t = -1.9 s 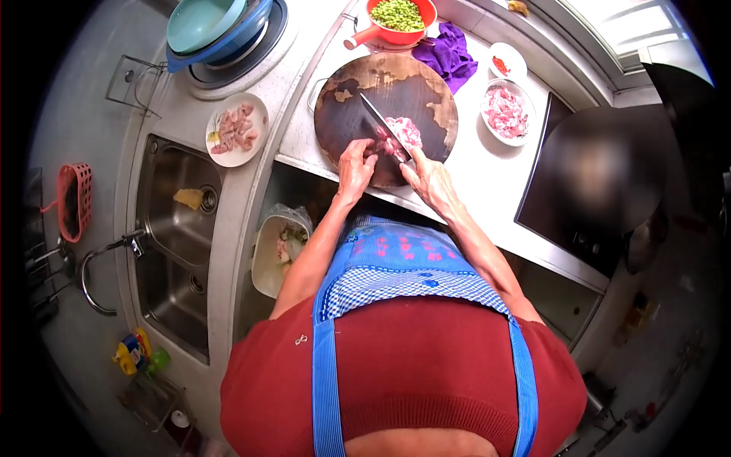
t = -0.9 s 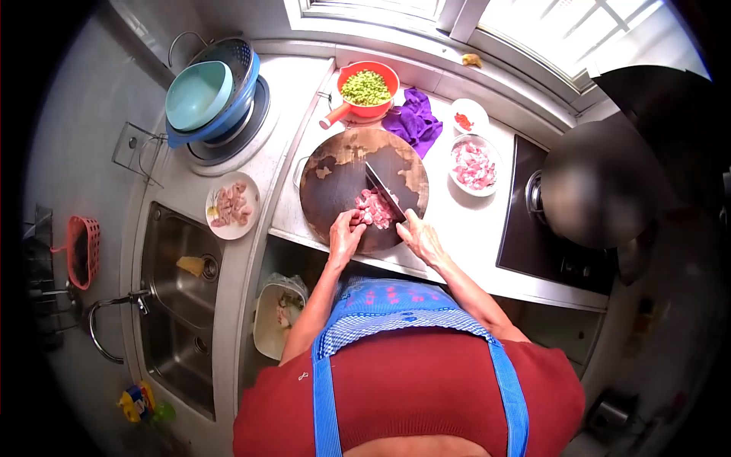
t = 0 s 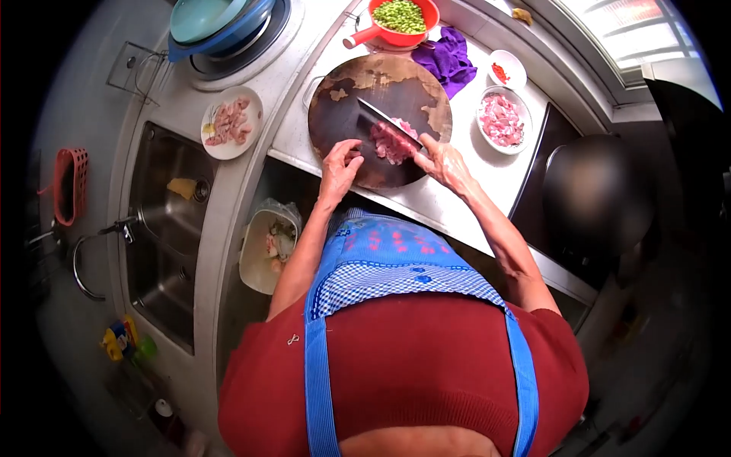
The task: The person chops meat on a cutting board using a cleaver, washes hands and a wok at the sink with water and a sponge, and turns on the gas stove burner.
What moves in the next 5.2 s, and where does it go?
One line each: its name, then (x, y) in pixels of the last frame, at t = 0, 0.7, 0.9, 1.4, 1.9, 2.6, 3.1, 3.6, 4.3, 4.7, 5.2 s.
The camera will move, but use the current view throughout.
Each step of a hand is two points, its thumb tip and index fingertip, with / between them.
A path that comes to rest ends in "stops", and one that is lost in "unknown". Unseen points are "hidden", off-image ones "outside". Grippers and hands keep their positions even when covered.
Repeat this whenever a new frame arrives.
steel cleaver: (391, 126) (374, 137) (375, 133) (391, 133) (411, 150) (403, 132) (405, 134) (407, 136) (383, 122) (402, 127) (389, 127)
pile of chopped meat: (394, 142) (394, 142) (394, 142) (394, 142) (402, 134) (396, 126) (395, 125) (393, 124) (392, 139) stops
sliding window pane: (623, 29) (623, 29) (623, 29) (623, 29) (623, 29) outside outside outside hidden hidden hidden
left hand: (359, 159)/(359, 143) (321, 182)/(318, 170) (321, 182)/(318, 170) (344, 132)/(345, 127) (403, 146)/(412, 143) (403, 133)/(406, 130) unknown
right hand: (417, 154)/(423, 146) (409, 167)/(413, 156) (409, 166)/(415, 154) (414, 162)/(424, 151) (433, 124)/(435, 117) outside unknown

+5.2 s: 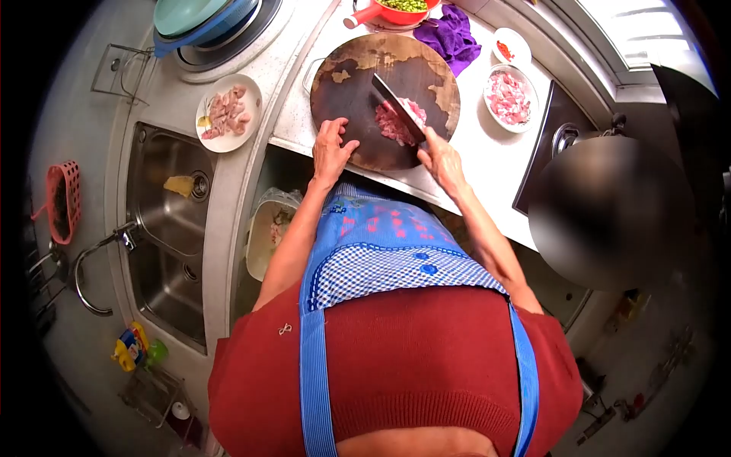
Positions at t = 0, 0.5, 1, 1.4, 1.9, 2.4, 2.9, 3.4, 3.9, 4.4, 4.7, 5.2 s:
steel cleaver: (399, 109) (407, 71) (390, 80) (388, 112) (394, 134) (407, 92) (423, 96) (424, 101) (411, 108) (414, 113) (418, 113) (442, 147)
left hand: (355, 142)/(346, 121) (325, 157)/(319, 140) (315, 177)/(306, 162) (310, 179)/(302, 164) (304, 177)/(295, 162) (319, 160)/(313, 142) (344, 145)/(343, 124) stops
right hand: (420, 150)/(424, 128) (439, 123)/(439, 110) (435, 111)/(432, 95) (429, 121)/(425, 107) (435, 139)/(426, 124) (437, 140)/(441, 125) (427, 144)/(441, 133) (424, 150)/(437, 136) (416, 151)/(426, 131) (415, 164)/(427, 152) (417, 164)/(431, 155) (434, 172)/(436, 172)

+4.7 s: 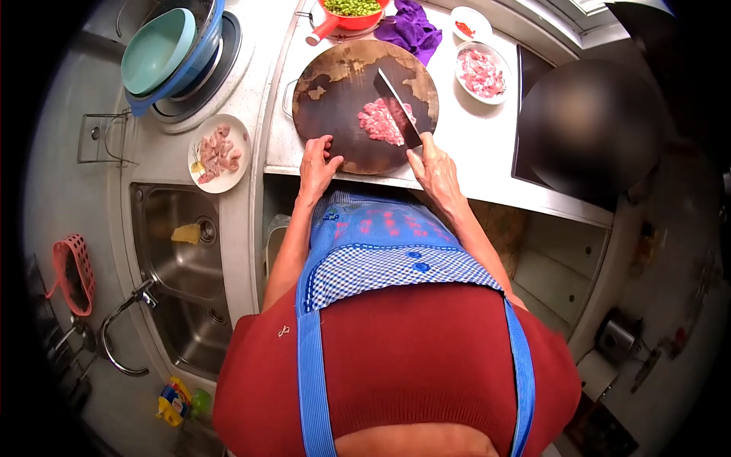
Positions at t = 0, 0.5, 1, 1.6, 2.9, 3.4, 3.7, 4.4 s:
steel cleaver: (399, 109) (429, 135) (382, 122) (406, 98) (370, 121) (391, 108) (379, 109) (368, 110)
right hand: (410, 158)/(421, 146) (428, 161)/(430, 161) (411, 162)/(411, 139) (417, 147)/(422, 125) (393, 157)/(393, 135) (405, 133)/(408, 120) (407, 128)/(411, 119) (407, 126)/(395, 112)

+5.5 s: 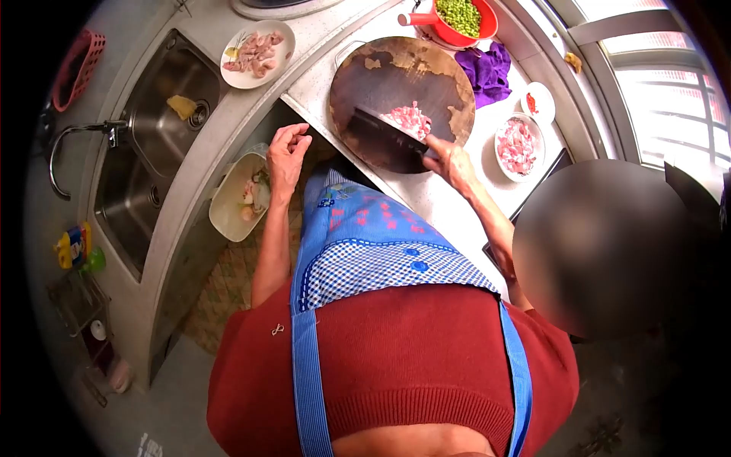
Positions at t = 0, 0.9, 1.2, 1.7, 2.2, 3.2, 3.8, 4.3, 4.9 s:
steel cleaver: (389, 135) (407, 100) (416, 95) (422, 104) (390, 113) (418, 117) (422, 107) (403, 108) (391, 106)
pile of chopped meat: (408, 122) (408, 122) (408, 122) (408, 122) (408, 122) (424, 124) (406, 119) (404, 121) (401, 123)
left hand: (308, 137)/(306, 125) (319, 134)/(317, 122) (328, 134)/(328, 121) (339, 120)/(342, 107) (338, 115)/(343, 103) (396, 133)/(402, 110) (398, 128)/(396, 123) (384, 129)/(384, 120) (371, 123)/(368, 120)
right hand: (427, 160)/(428, 144) (435, 135)/(442, 126) (438, 135)/(447, 125) (429, 148)/(440, 134) (391, 158)/(405, 145) (407, 168)/(422, 151) (407, 155)/(420, 142) (392, 152)/(405, 140) (388, 148)/(400, 137)

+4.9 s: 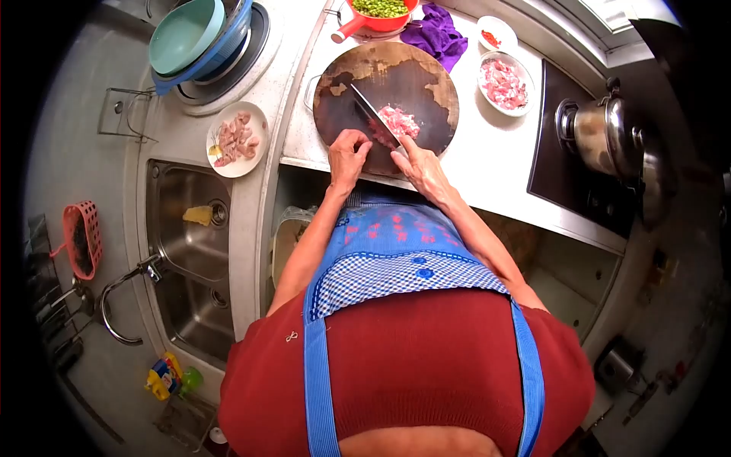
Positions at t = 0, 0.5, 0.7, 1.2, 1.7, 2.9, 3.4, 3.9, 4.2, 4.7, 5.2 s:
steel cleaver: (376, 118) (402, 110) (396, 95) (381, 100) (369, 125) (381, 123) (381, 125) (382, 106) (421, 92) (430, 91) (431, 94)
left hand: (369, 141)/(365, 139) (374, 144)/(370, 133) (374, 143)/(370, 136) (375, 143)/(373, 138) (363, 156)/(361, 150) (352, 166)/(346, 158) (337, 178)/(330, 171) (361, 164)/(358, 160) (413, 143)/(411, 136) (421, 133)/(419, 126) (379, 146)/(383, 140)
right hand: (396, 155)/(400, 139) (416, 144)/(419, 133) (418, 141)/(420, 128) (407, 144)/(408, 124) (399, 152)/(401, 141) (416, 130)/(417, 118) (424, 139)/(420, 127) (422, 130)/(426, 124) (447, 120)/(449, 124) (454, 118)/(451, 126) (454, 118)/(454, 128)

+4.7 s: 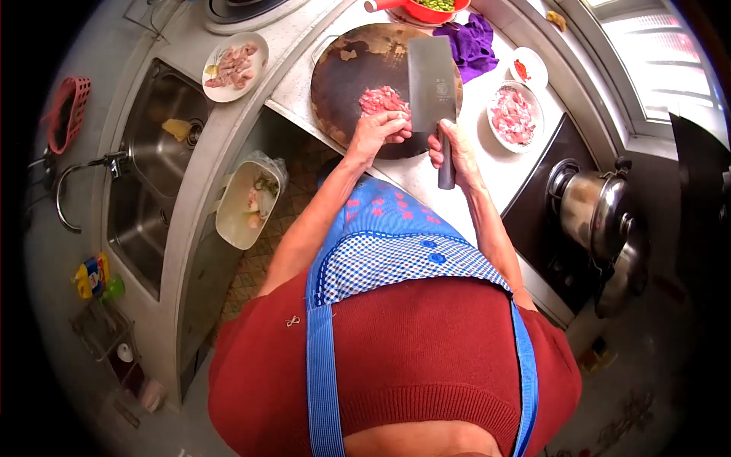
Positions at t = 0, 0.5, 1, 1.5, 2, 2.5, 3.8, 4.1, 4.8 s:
steel cleaver: (432, 87) (431, 91) (432, 112) (403, 117) (411, 123) (417, 133) (437, 143) (420, 125) (389, 104)
pile of chopped meat: (384, 105) (383, 110) (383, 110) (382, 111) (383, 111) (391, 111) (403, 113) (391, 111) (382, 109)
left hand: (405, 124)/(408, 118) (357, 121)/(365, 116) (285, 159)/(281, 150) (378, 107)/(379, 104) (381, 103)/(379, 100) (387, 116)/(399, 100) (407, 116)/(409, 114) (397, 99)/(394, 92) (369, 108)/(371, 102)
right hand: (443, 122)/(438, 130) (444, 123)/(440, 133) (438, 151)/(436, 150) (404, 156)/(412, 155) (405, 168)/(412, 166) (411, 169)/(412, 172) (428, 177)/(425, 184) (413, 168)/(415, 165) (389, 146)/(401, 142)

